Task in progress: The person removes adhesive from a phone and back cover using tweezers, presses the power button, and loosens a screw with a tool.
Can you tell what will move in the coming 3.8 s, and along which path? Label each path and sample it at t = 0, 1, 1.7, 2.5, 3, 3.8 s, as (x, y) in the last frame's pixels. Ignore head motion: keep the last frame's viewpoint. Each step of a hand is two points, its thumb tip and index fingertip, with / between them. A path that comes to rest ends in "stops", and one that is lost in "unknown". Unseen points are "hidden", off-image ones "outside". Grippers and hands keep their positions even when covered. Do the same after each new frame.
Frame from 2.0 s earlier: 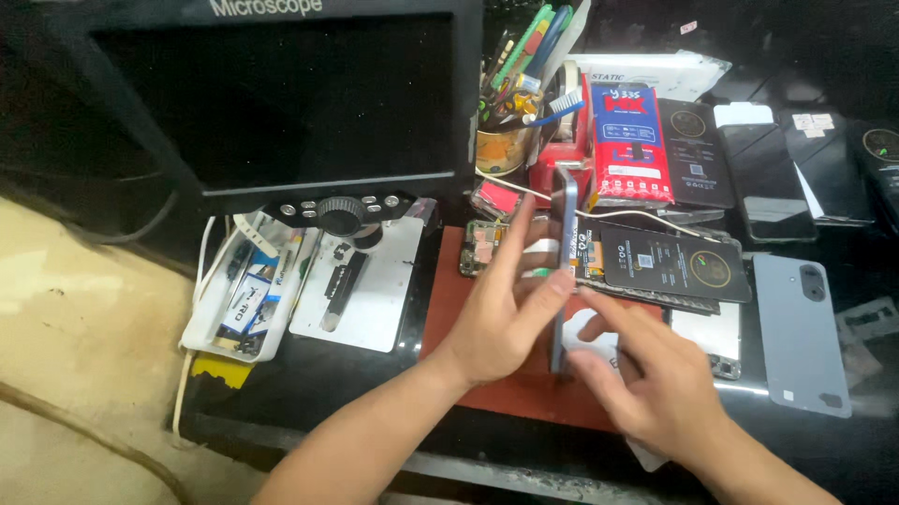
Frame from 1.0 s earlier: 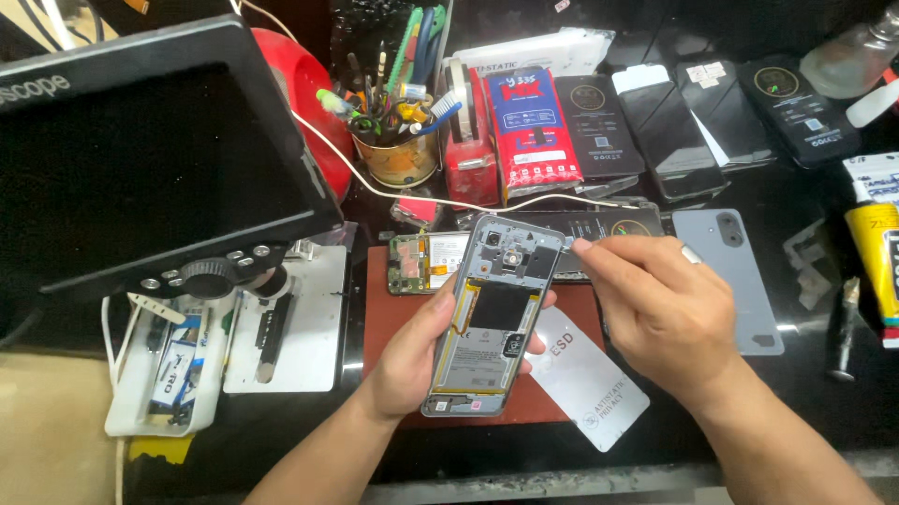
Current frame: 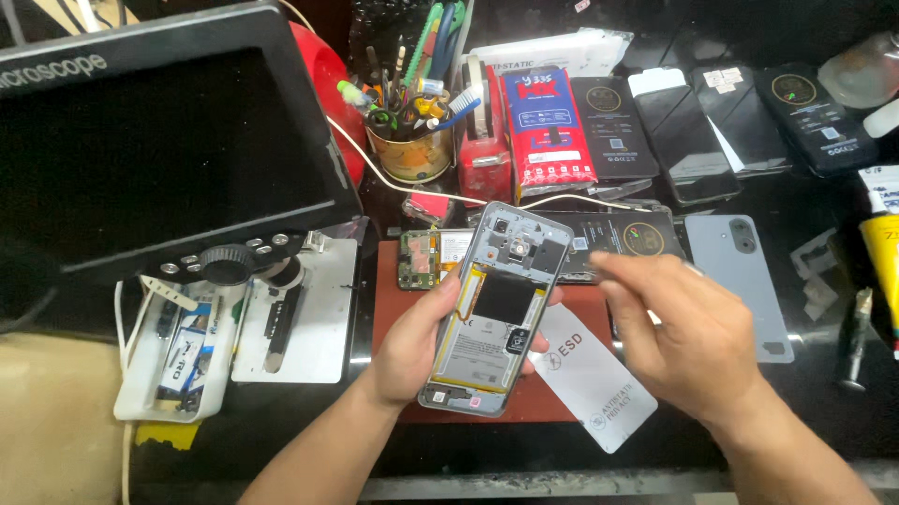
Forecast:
metal tweezers: (593, 272) (594, 270) (590, 254) (596, 255) (585, 260) (582, 291)
left hand: (455, 276)/(534, 272) (470, 289)/(538, 277) (458, 280)/(533, 274) (462, 288)/(530, 273) (465, 288)/(528, 271) (452, 278)/(532, 279)
right hand: (608, 284)/(596, 268) (611, 273)/(607, 269) (608, 263)/(600, 253) (615, 273)/(606, 256) (625, 260)/(597, 261) (602, 298)/(594, 295)

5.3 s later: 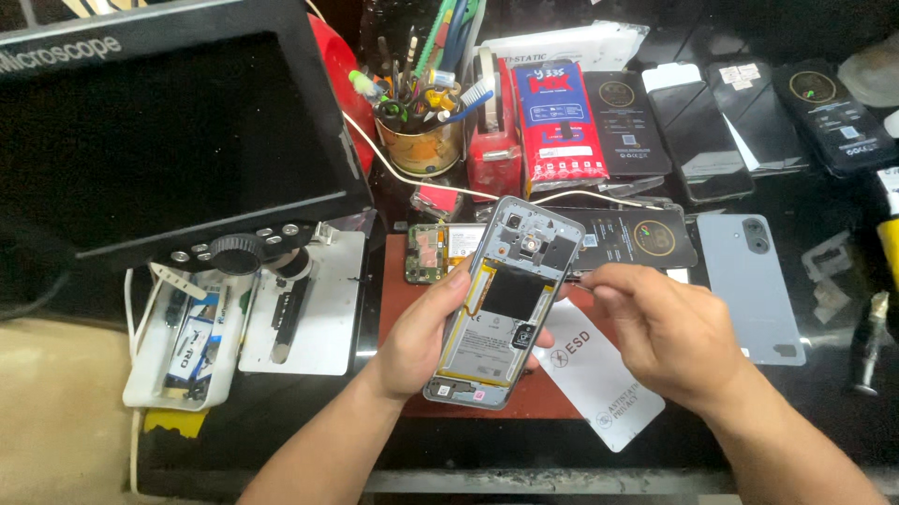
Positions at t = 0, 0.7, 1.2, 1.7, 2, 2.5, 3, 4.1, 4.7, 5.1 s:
opened phone with exposed battery: (504, 303) (504, 301) (505, 302) (504, 303) (496, 294) (490, 287) (490, 280) (484, 271) (484, 272) (475, 270)
metal tweezers: (582, 279) (587, 274) (603, 274) (583, 276) (579, 302) (566, 473) (592, 338) (538, 308) (539, 311) (538, 336)
left hand: (466, 271)/(538, 270) (463, 265)/(542, 270) (468, 268)/(542, 268) (470, 269)/(542, 268) (460, 262)/(535, 266) (454, 252)/(532, 253) (449, 247)/(526, 242) (441, 240)/(515, 230) stops
right hand: (607, 296)/(594, 281) (592, 281)/(601, 271) (592, 284)/(594, 265) (588, 285)/(598, 274) (595, 305)/(587, 304) (577, 472)/(572, 449) (577, 341)/(583, 326) (557, 321)/(548, 308) (551, 325)/(552, 307) (551, 345)/(549, 337)

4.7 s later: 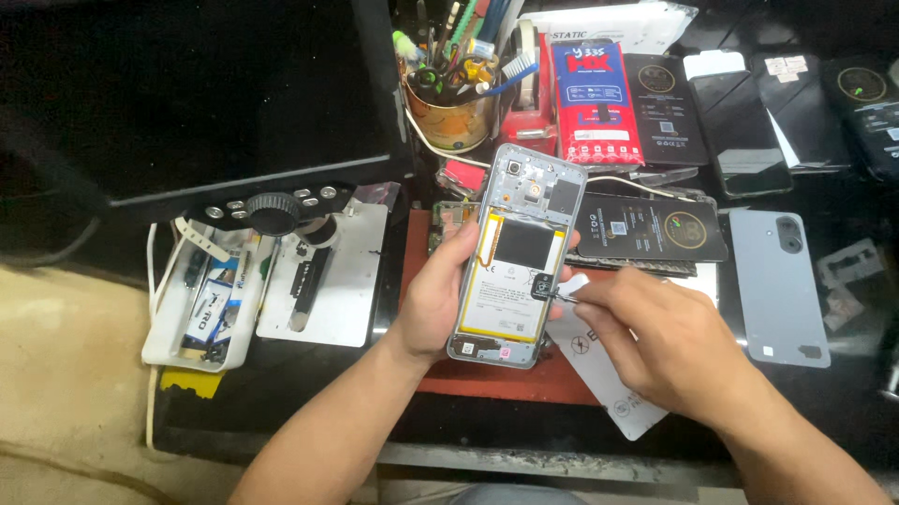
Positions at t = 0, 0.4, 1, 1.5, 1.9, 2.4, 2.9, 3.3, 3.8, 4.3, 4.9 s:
opened phone with exposed battery: (518, 257) (511, 254) (497, 244) (500, 244) (502, 246) (498, 242) (496, 240) (497, 243) (484, 234) (503, 250) (509, 254)
metal tweezers: (570, 300) (569, 326) (577, 491) (582, 338) (579, 339) (553, 332) (546, 325) (545, 331) (573, 352) (618, 296) (619, 288)
left hand: (479, 221)/(554, 215) (474, 218)/(554, 214) (457, 210)/(534, 200) (461, 212)/(543, 207) (462, 212)/(543, 208) (456, 207)/(538, 207) (455, 207)/(536, 206) (458, 208)/(536, 208) (442, 202)/(519, 187) (472, 213)/(534, 200) (478, 224)/(538, 210)
right hand: (583, 316)/(584, 298) (583, 337)/(581, 328) (588, 494)/(581, 480) (581, 352)/(573, 321) (570, 358)/(565, 332) (559, 351)/(564, 335) (564, 337)/(563, 330) (566, 340)/(565, 338) (586, 376)/(560, 367) (633, 300)/(602, 292) (630, 292)/(606, 290)

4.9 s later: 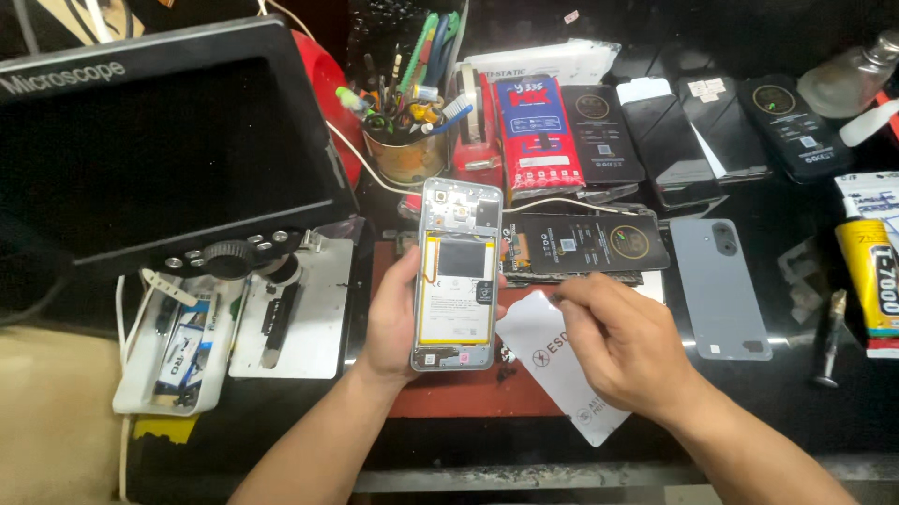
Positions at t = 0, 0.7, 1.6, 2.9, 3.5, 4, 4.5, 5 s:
opened phone with exposed battery: (457, 275) (441, 266) (436, 265) (436, 260) (439, 264) (451, 273) (460, 283) (464, 284)
metal tweezers: (559, 299) (516, 359) hidden (543, 320) hidden hidden hidden hidden
white ESD film sheet: (559, 368) (559, 368) (559, 368) (559, 368) (559, 368) (574, 366) (618, 134) (509, 44)
left hand: (425, 249)/(481, 232) (413, 244)/(467, 233) (409, 242)/(460, 229) (398, 235)/(463, 217) (401, 234)/(463, 214) (408, 247)/(474, 231) (416, 259)/(484, 250) (422, 260)/(490, 248)
right hand: (569, 302)/(548, 302) (527, 349)/(520, 348) (515, 368)/(520, 371) (555, 317)/(539, 313) outside (602, 399)/(614, 355) (669, 149)/(667, 137) (560, 43)/(553, 26)

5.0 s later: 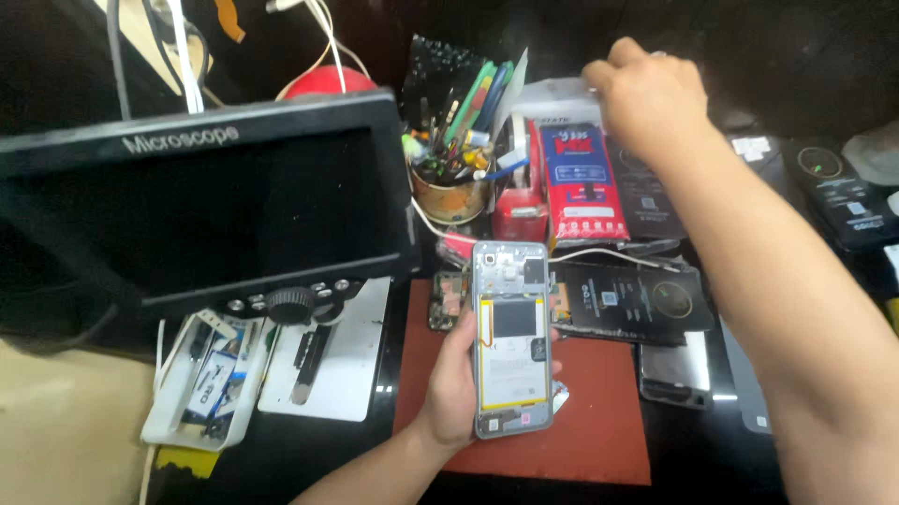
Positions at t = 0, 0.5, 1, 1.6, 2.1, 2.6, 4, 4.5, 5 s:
opened phone with exposed battery: (511, 338) (512, 343) (516, 337) (534, 315) (532, 326) (511, 313) (501, 304) (511, 307) (513, 306)
metal tweezers: hidden hidden (677, 320) (645, 323) (594, 379) (579, 422) (601, 432) stops
white ESD film sheet: (559, 98) (573, 77) stops
left hand: (471, 311)/(538, 303) (470, 310)/(542, 307) (477, 309)/(542, 304) (491, 290)/(557, 271) (483, 304)/(558, 288) (467, 296)/(535, 271) (457, 292)/(519, 261) (472, 293)/(528, 260) (476, 296)/(531, 261)
right hand: (612, 102)/(605, 85) (641, 159)/(670, 152) (675, 339)/(681, 320) (655, 349)/(648, 314) (635, 404)/(595, 370) (612, 448)/(579, 408) (605, 421)/(602, 391) (654, 406)/(600, 381) (640, 404)/(607, 386)

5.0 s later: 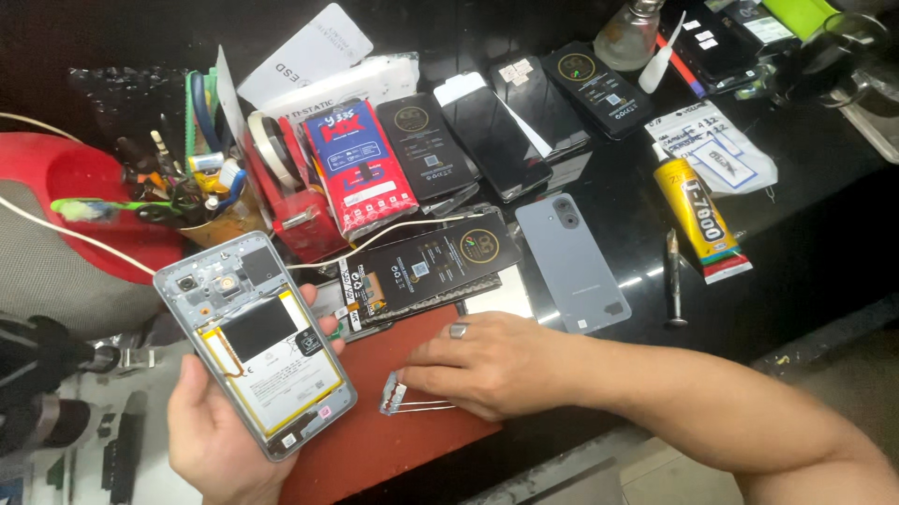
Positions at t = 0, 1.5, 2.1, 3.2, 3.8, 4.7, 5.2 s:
opened phone with exposed battery: (256, 344) hidden (282, 352) (243, 358) (228, 366) (226, 354) (241, 354)
small metal screwdriver: (673, 278) (673, 278) hidden hidden hidden (669, 255) (479, 227)
right hand: (433, 379)/(400, 375) (456, 366)/(434, 354) (446, 341)/(421, 338) (445, 334)/(424, 332) (371, 242)/(367, 233) (654, 271)/(688, 260) (517, 236)/(503, 209)

